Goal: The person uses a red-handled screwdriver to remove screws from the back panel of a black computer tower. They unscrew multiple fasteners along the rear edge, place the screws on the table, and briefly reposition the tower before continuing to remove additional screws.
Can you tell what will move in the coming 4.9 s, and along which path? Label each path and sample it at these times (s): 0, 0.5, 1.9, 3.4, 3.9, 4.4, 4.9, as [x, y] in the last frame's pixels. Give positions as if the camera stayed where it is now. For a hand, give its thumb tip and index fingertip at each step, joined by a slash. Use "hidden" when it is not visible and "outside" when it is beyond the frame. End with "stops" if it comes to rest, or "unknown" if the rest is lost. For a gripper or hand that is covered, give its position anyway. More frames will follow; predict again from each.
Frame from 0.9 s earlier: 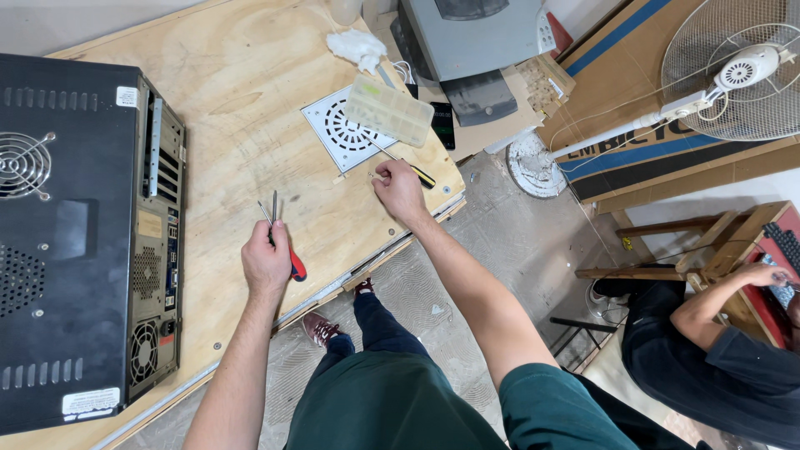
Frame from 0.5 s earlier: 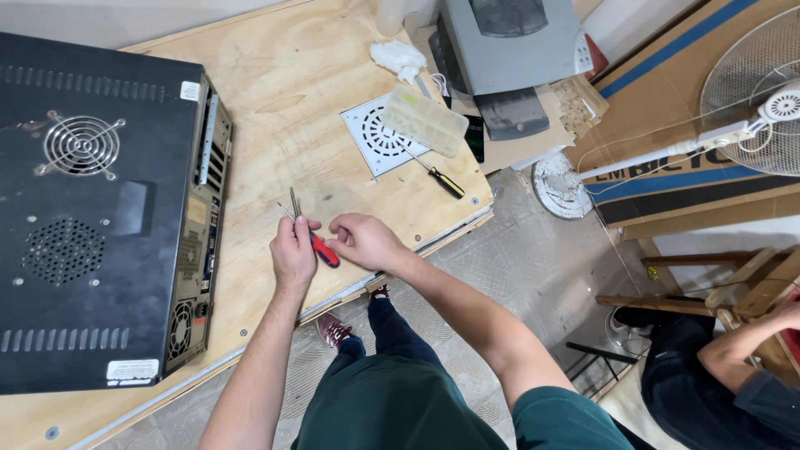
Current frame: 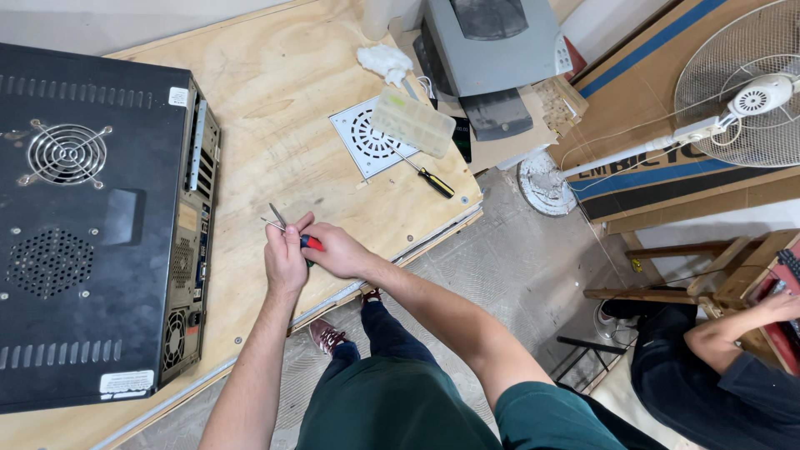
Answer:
red and green screwdrivers: [298, 238] [333, 208] [411, 186] [412, 198] stops
black computer tower: [85, 228] [85, 228] [85, 228] [85, 228] [2, 250] outside outside
left hand: [289, 225]/[294, 228] [309, 230]/[304, 225] [313, 228]/[315, 229] [221, 243]/[215, 242] [137, 306]/[103, 297] [136, 324]/[68, 287] [150, 321]/[71, 287]
right hand: [298, 252]/[296, 237] [334, 224]/[335, 209] [401, 203]/[422, 191] [224, 230]/[222, 225] [158, 286]/[168, 273] [117, 292]/[183, 204] [126, 265]/[145, 190]

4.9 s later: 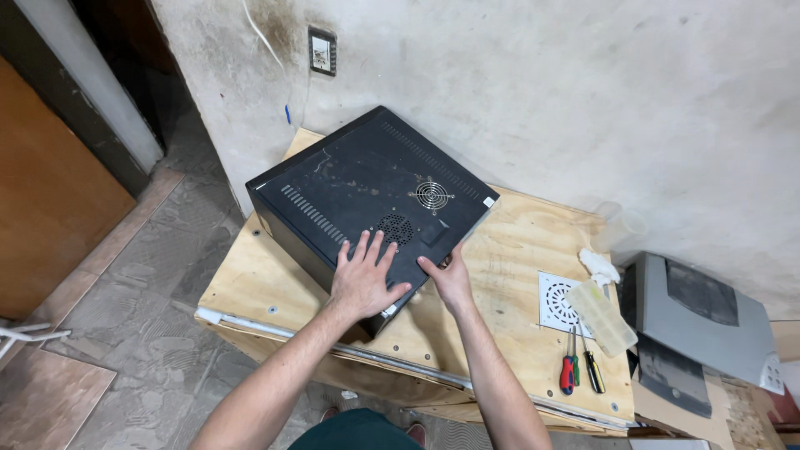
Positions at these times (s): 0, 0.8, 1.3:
black computer tower: [372, 210] [364, 206] [338, 202]
left hand: [409, 286]/[394, 246] [412, 267]/[405, 232] [400, 260]/[385, 224]
right hand: [418, 255]/[446, 234] [427, 244]/[464, 222] [410, 228]/[442, 201]

